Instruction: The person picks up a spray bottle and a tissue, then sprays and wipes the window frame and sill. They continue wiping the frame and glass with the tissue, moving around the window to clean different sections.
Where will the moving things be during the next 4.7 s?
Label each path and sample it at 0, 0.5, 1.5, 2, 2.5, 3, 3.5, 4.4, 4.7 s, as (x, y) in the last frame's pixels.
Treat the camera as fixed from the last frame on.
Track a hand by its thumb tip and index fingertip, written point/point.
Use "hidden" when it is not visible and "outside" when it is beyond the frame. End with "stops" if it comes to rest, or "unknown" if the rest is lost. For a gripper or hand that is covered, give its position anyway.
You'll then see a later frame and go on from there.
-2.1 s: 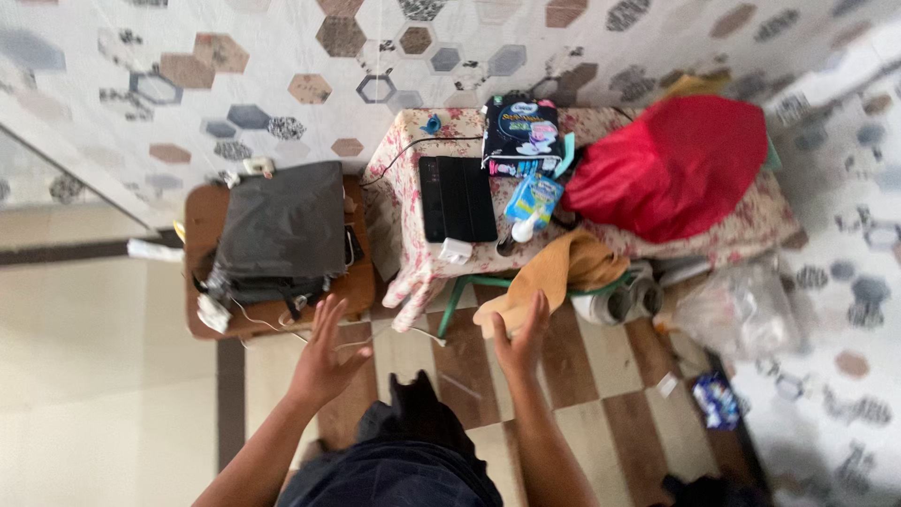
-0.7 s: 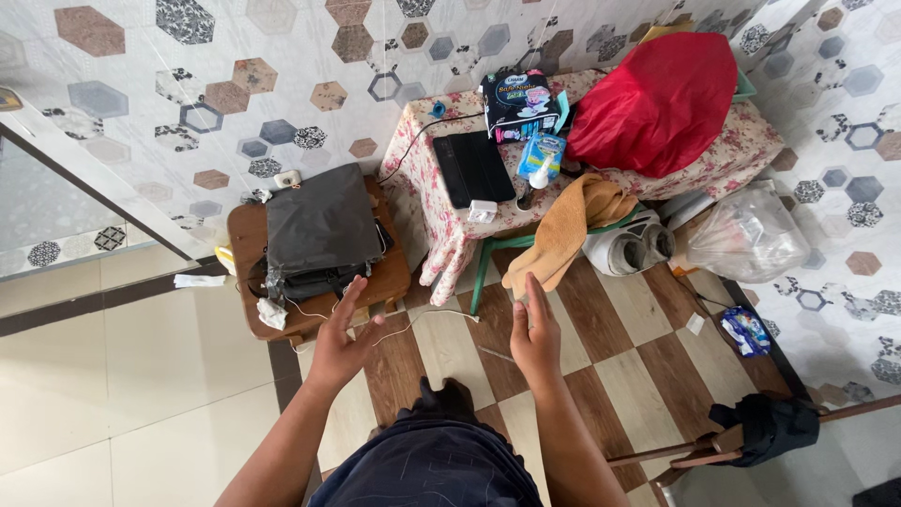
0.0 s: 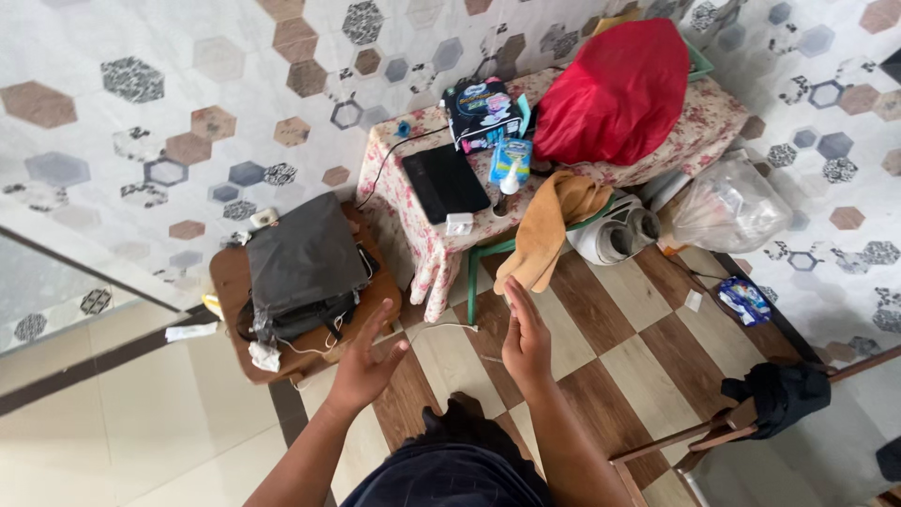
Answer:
spray bottle with white trigger head: (505, 192) (505, 192) (504, 322) hidden hidden hidden hidden hidden hidden
left hand: (407, 346)/(388, 301) (438, 312)/(424, 278) (457, 349)/(442, 328) outside outside outside unknown
right hand: (514, 311)/(509, 283) (498, 278)/(505, 257) (476, 329)/(491, 296) outside outside outside unknown

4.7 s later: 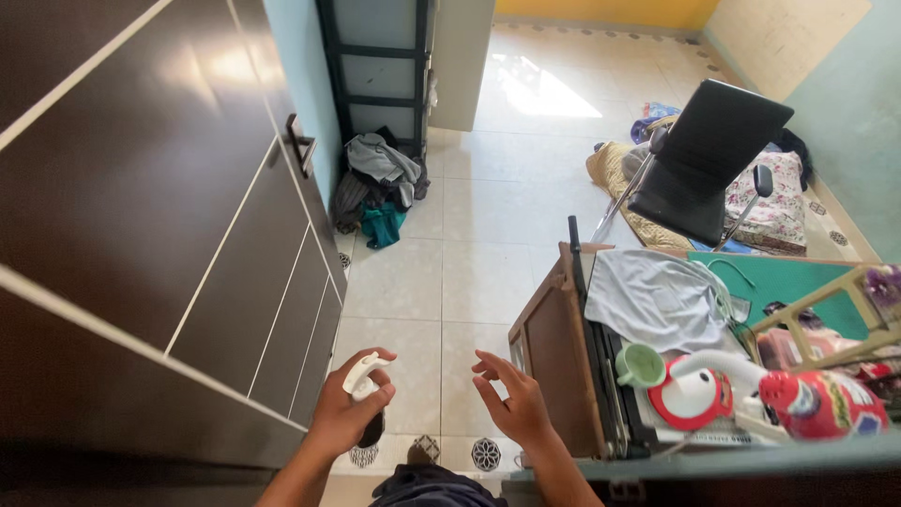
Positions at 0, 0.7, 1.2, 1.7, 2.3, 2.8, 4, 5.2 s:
spray bottle with white trigger head: (366, 400) (404, 259) (413, 185) (391, 131) (377, 82) (382, 63) (499, 87) (577, 86)
white tissue: hidden outside outside outside outside outside (587, 67) (634, 96)
left hand: (389, 390)/(392, 359) (417, 249)/(418, 235) (424, 180)/(428, 167) (402, 127)/(406, 116) (385, 73)/(380, 62) (386, 53)/(376, 46) (511, 87)/(515, 80) (586, 87)/(589, 86)
right hand: (476, 379)/(479, 352) (505, 250)/(508, 232) (523, 201)/(534, 182) (502, 131)/(513, 114) (404, 55)/(397, 42) (374, 18)/(366, 9) (603, 118)/(614, 118) (635, 137)/(631, 144)

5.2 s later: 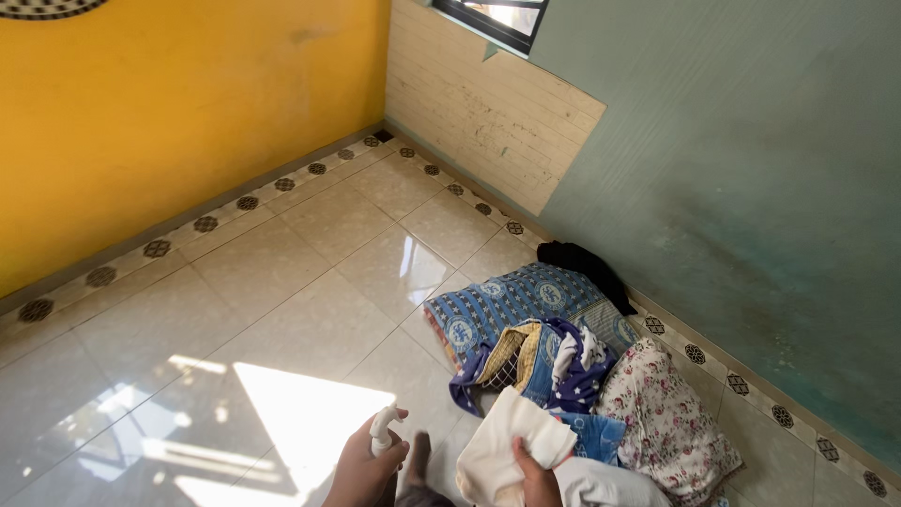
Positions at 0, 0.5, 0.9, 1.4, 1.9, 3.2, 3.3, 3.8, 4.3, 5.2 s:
spray bottle with white trigger head: (384, 446) (348, 266) (332, 177) (376, 113) (386, 38) outside outside outside outside outside
white tissue: (510, 445) (444, 221) (420, 132) (437, 94) (434, 11) outside outside outside outside outside
left hand: (405, 449)/(405, 419) (367, 260)/(366, 239) (346, 172)/(345, 160) (389, 110)/(391, 100) (396, 37)/(400, 28) outside outside outside outside outside
right hand: (519, 438)/(510, 427) (459, 247)/(450, 250) (434, 170)/(433, 175) (455, 132)/(451, 141) (444, 56)/(446, 60) (487, 14)/(493, 22) (493, 10)/(499, 17) (496, 7)/(498, 12) outside/(486, 2) outside

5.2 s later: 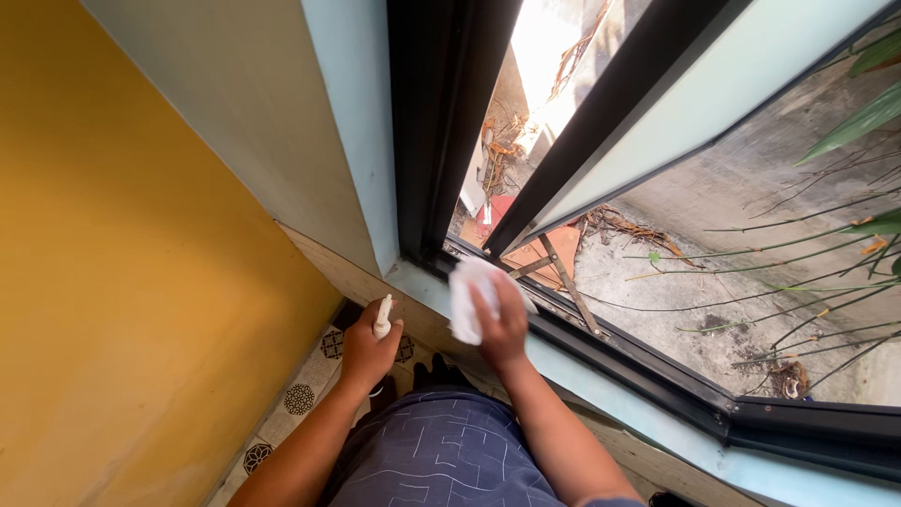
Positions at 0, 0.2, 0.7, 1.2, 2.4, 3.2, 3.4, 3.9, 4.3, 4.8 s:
spray bottle with white trigger head: (380, 335) (368, 338) (386, 340) (440, 344) (470, 361) (532, 391) (536, 392) (528, 388) (523, 383) (519, 382)
white tissue: (481, 297) (434, 278) (442, 291) (591, 380) (563, 361) (688, 453) (684, 445) (626, 408) (712, 433) (562, 360)
left hand: (400, 323)/(393, 301) (388, 328)/(382, 305) (410, 331)/(408, 309) (463, 344)/(467, 325) (498, 365)/(503, 345) (561, 401)/(567, 381) (562, 402)/(569, 382) (555, 399)/(561, 379) (550, 392)/(555, 371) (546, 391)/(556, 371)
right hand: (473, 302)/(474, 284) (423, 281)/(418, 256) (441, 290)/(439, 263) (585, 375)/(587, 353) (559, 360)/(553, 335) (688, 446)/(704, 426) (680, 432)/(710, 423) (639, 412)/(649, 402) (696, 451)/(738, 437) (559, 384)/(578, 356)

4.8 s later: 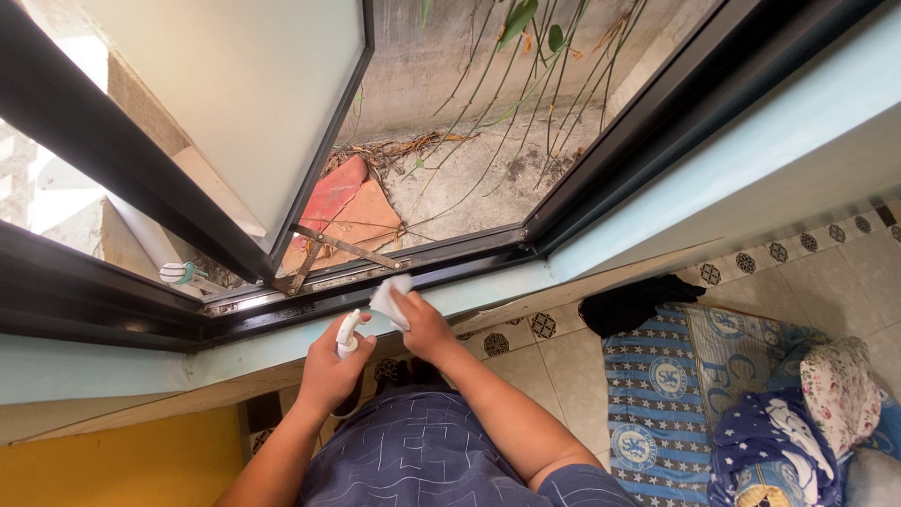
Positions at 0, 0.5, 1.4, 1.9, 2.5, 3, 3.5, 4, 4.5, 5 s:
spray bottle with white trigger head: (346, 355) (321, 359) (310, 361) (317, 357) (254, 397) (233, 435) (223, 448) (194, 462) (135, 501) (110, 480)
white tissue: (393, 300) (473, 279) (428, 263) (497, 244) (399, 265) (414, 223) (386, 238) (40, 249) outside hidden
left hand: (372, 340)/(370, 319) (346, 340)/(341, 320) (333, 341)/(328, 323) (340, 336)/(336, 317) (273, 369)/(264, 352) (246, 404)/(235, 387) (234, 419)/(224, 403) (208, 429)/(191, 407) (149, 463)/(127, 444) (126, 442)/(101, 419)
right hand: (407, 319)/(401, 287) (473, 280)/(468, 259) (394, 275)/(417, 263) (477, 252)/(493, 248) (373, 273)/(379, 259) (414, 211)/(422, 212) (378, 231)/(386, 207) (71, 293)/(43, 252) outside unknown

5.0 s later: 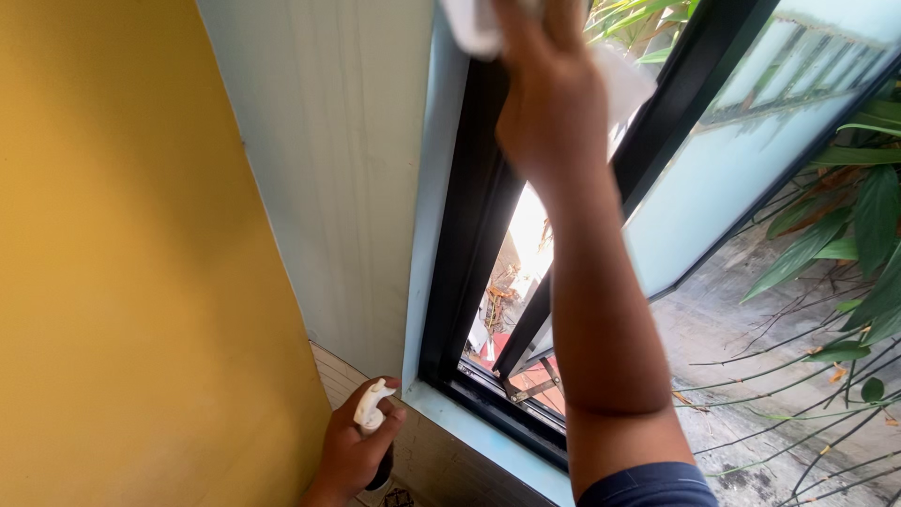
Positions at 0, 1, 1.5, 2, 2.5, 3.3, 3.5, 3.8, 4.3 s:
spray bottle with white trigger head: (373, 427) (398, 382) (416, 387) (407, 448) (412, 458) (399, 442) (396, 447) (402, 453) (410, 465)
white tissue: (542, 42) (459, 212) (509, 17) (446, 376) (473, 404) (486, 413) (461, 404) (486, 413) (549, 474)
left hand: (400, 413)/(398, 385) (427, 371)/(427, 345) (445, 378)/(443, 349) (429, 434)/(427, 407) (437, 447)/(436, 421) (423, 432)/(422, 410) (422, 439)/(422, 415) (428, 446)/(428, 423) (433, 461)/(434, 439)
right hand: (522, 70)/(493, 10) (461, 242)/(442, 209) (509, 51)/outside (437, 384)/(421, 368) (466, 410)/(453, 379) (454, 406)/(461, 382) (440, 392)/(447, 369) (464, 405)/(463, 383) (523, 468)/(516, 436)

